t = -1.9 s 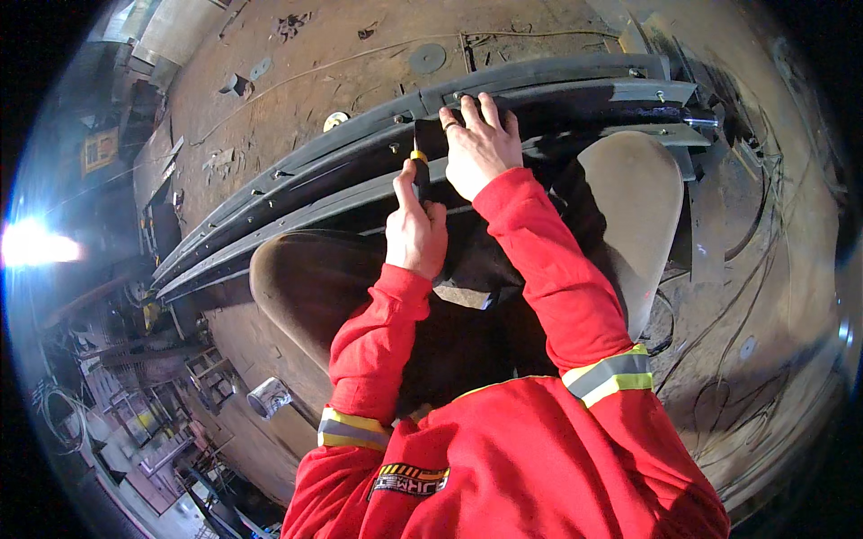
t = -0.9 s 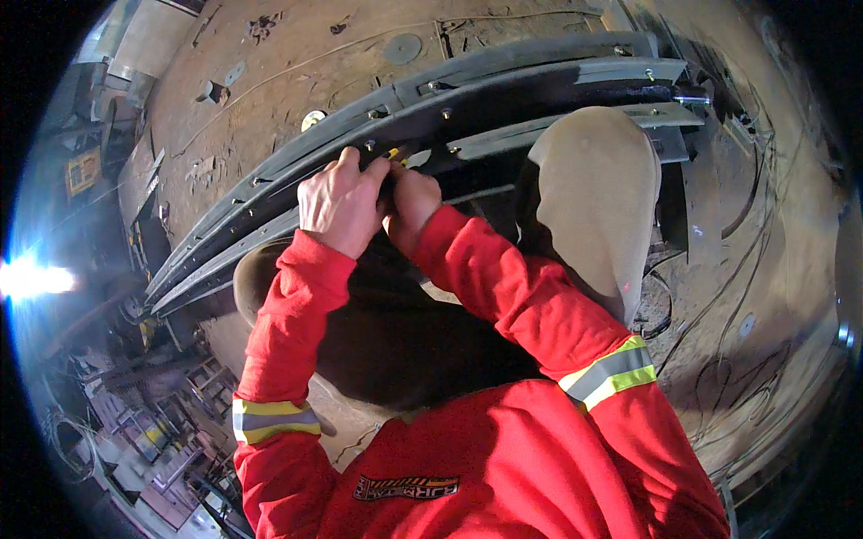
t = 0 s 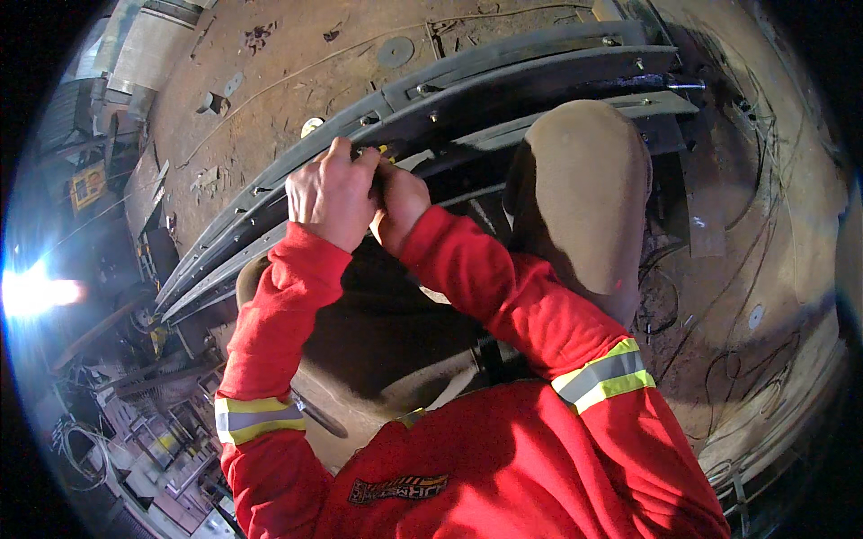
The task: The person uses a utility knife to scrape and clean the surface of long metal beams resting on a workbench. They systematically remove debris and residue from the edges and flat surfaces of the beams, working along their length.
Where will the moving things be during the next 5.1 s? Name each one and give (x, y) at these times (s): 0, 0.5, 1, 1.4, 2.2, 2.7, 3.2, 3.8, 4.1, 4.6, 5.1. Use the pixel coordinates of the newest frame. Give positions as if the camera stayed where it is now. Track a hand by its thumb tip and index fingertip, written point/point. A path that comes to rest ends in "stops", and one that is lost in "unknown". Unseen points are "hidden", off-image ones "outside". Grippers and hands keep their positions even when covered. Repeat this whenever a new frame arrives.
yellow and black utility knife: (376, 162) (365, 160) (365, 159) (355, 163) (267, 214) (278, 211) (268, 218) (267, 222) (248, 238) (282, 229) (366, 230)
long metal beam assembly with bolted rubber strips: (398, 131) (398, 131) (398, 131) (398, 131) (398, 131) (398, 131) (398, 131) (398, 131) (398, 131) (407, 144) (402, 152)
left hand: (365, 186)/(367, 164) (359, 182)/(355, 154) (356, 179)/(354, 155) (347, 177)/(342, 150) (291, 243)/(263, 222) (299, 256)/(269, 227) (292, 259)/(265, 233) (291, 262)/(264, 236) (267, 269)/(251, 247) (289, 264)/(266, 226) (357, 267)/(356, 221)
right hand: (378, 158)/(360, 152) (369, 152)/(353, 148) (369, 148)/(352, 145) (362, 143)/(342, 143) (403, 125)/(396, 109) (406, 128)/(403, 122) (412, 119)/(412, 110) (396, 144)/(397, 138) (472, 85)/(491, 84) (483, 158)/(468, 84) (493, 164)/(466, 108)

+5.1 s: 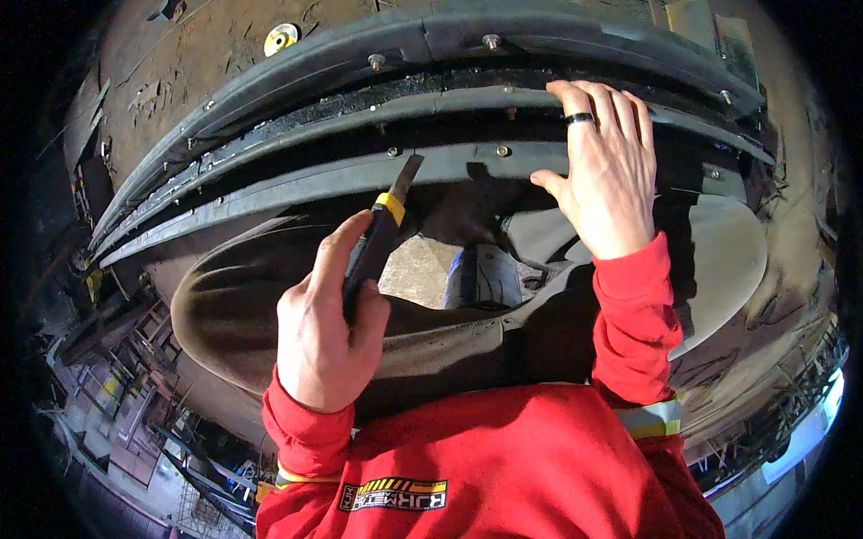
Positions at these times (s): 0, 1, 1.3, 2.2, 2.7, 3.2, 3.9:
yellow and black utility knife: (379, 234) (257, 253) (288, 219) (288, 222) (299, 173) (376, 169) (397, 149)
long metal beam assembly with bolted rubber strips: (434, 110) (440, 104) (436, 89) (434, 76) (436, 87) stops
left hand: (364, 290)/(364, 219) (308, 284)/(279, 239) (318, 236)/(313, 200) (324, 230)/(311, 203) (269, 248)/(258, 154) (359, 223)/(372, 148) (372, 188)/(396, 128)
right hand: (553, 162)/(557, 90) (484, 83)/outside (494, 25)/(513, 0) (519, 17)/outside (483, 22)/(506, 0) (497, 31)/outside (498, 23)/outside

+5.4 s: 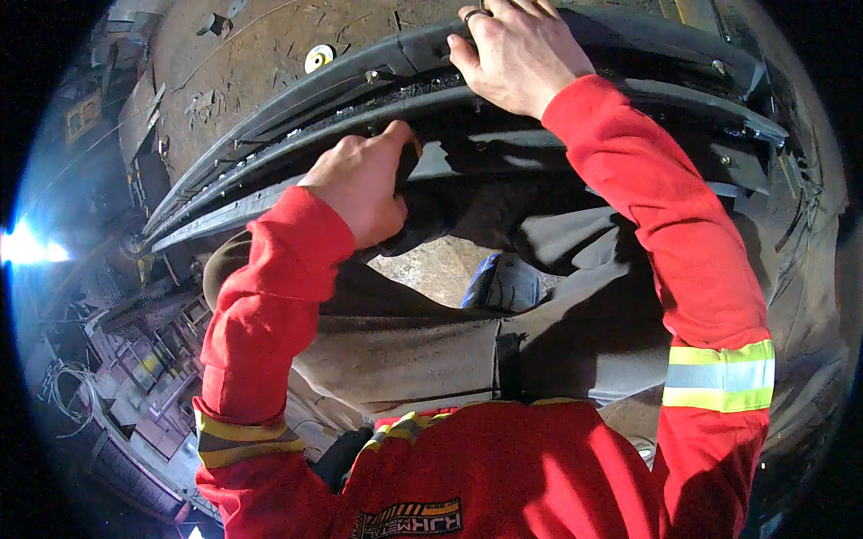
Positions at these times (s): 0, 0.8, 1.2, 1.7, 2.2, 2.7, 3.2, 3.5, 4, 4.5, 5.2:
yellow and black utility knife: (409, 159) (418, 168) (425, 167) (421, 163) (419, 173) (421, 174) (422, 180) (422, 187) (422, 190) (419, 197) (414, 207)
left hand: (391, 194)/(400, 145) (397, 212)/(402, 157) (405, 215)/(407, 160) (400, 215)/(400, 164) (402, 228)/(400, 176) (406, 228)/(402, 175) (404, 232)/(400, 175) (403, 243)/(401, 181) (406, 247)/(402, 178) (404, 249)/(403, 184) (420, 261)/(417, 204)

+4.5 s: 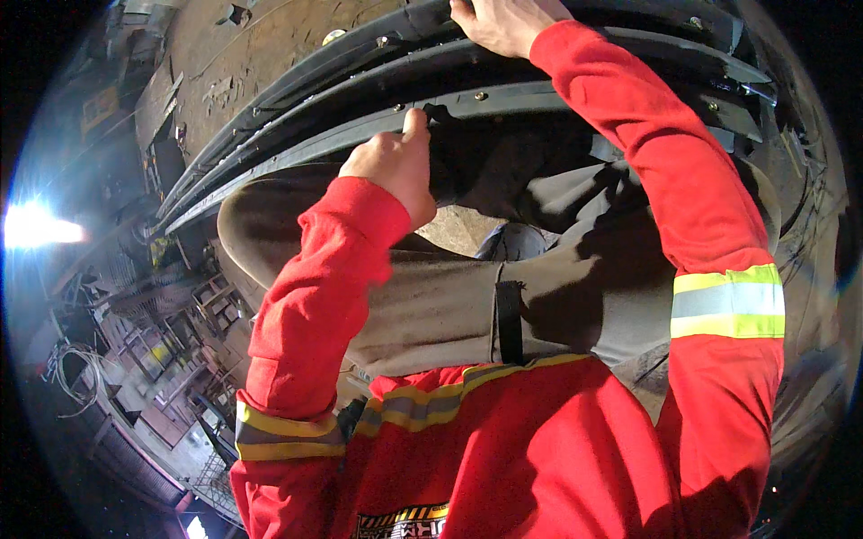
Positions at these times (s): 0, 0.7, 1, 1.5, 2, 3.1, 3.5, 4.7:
yellow and black utility knife: (422, 141) (417, 150) (419, 150) (442, 164) (459, 152) (477, 137) (478, 132) (225, 172)
long metal beam assembly with bolted rubber strips: (421, 63) (424, 64) (420, 63) (423, 64) (429, 66) (443, 63) (435, 65) (445, 85)
left hand: (406, 187)/(407, 128) (422, 203)/(420, 147) (432, 199)/(419, 136) (456, 209)/(427, 150) (469, 177)/(447, 137) (482, 128)/(486, 154) (487, 124)/(489, 151) (247, 209)/(248, 146)

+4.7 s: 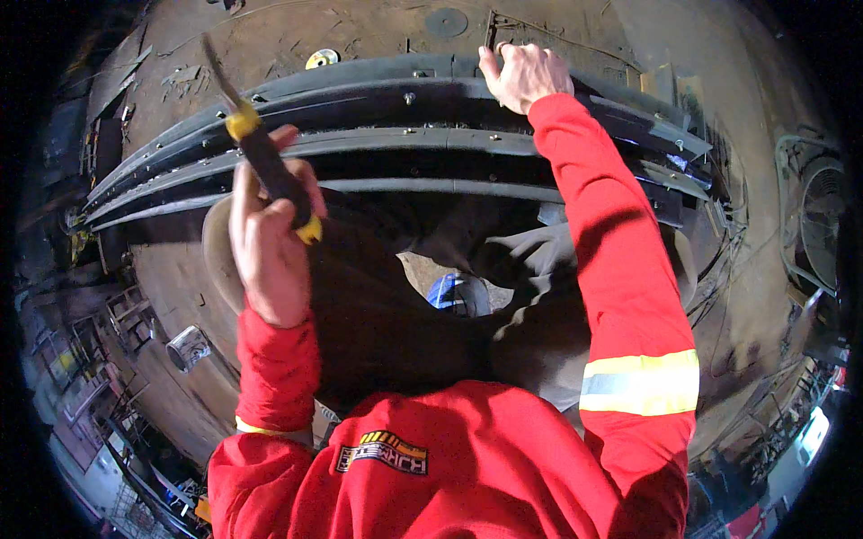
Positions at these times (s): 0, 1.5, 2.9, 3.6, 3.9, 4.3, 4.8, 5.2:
yellow and black utility knife: (262, 155) (231, 144) (402, 47) (412, 76) (411, 78) (412, 68) (413, 64) (419, 56)
long metal beam assembly with bolted rubber strips: (450, 132) (450, 123) (454, 113) stops
left hand: (285, 205)/(291, 135) (183, 189)/(173, 165) (402, 43)/(397, 31) (427, 71)/(414, 55) (428, 72)/(416, 55) (427, 58)/(415, 46) (429, 51)/(421, 41) (426, 49)/(418, 39)
right hand: (480, 51)/(504, 62) (485, 68)/(510, 74) (379, 106)/(341, 110) (430, 97)/(386, 77) (433, 98)/(393, 83) (428, 80)/(392, 70) (423, 75)/(389, 58) unknown

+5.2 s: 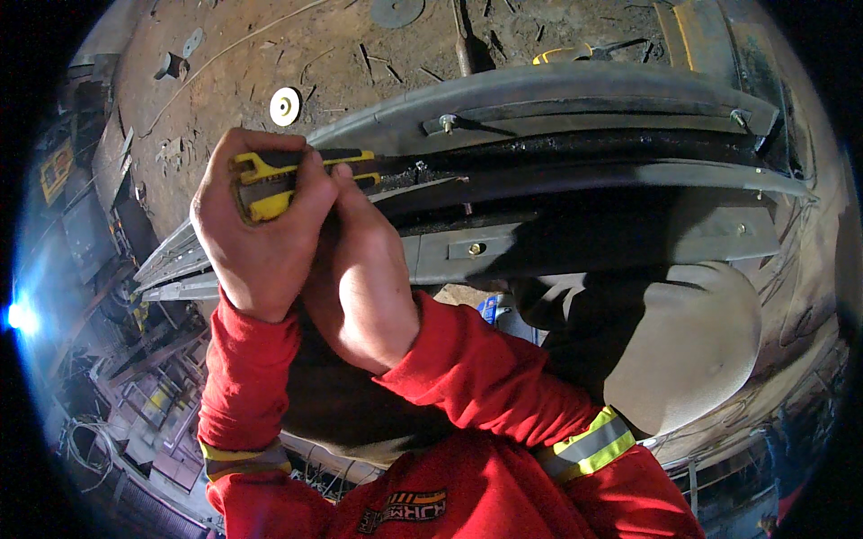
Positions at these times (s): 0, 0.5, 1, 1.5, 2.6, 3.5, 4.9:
yellow and black utility knife: (307, 178) (304, 173) (288, 163) (286, 158) (169, 103) (297, 155) (299, 85)
left hand: (313, 156)/(292, 150) (309, 152)/(290, 143) (286, 141)/(272, 134) (288, 136)/(270, 128) (154, 101)/(130, 102) (311, 142)/(282, 134) (304, 62)/(287, 54)

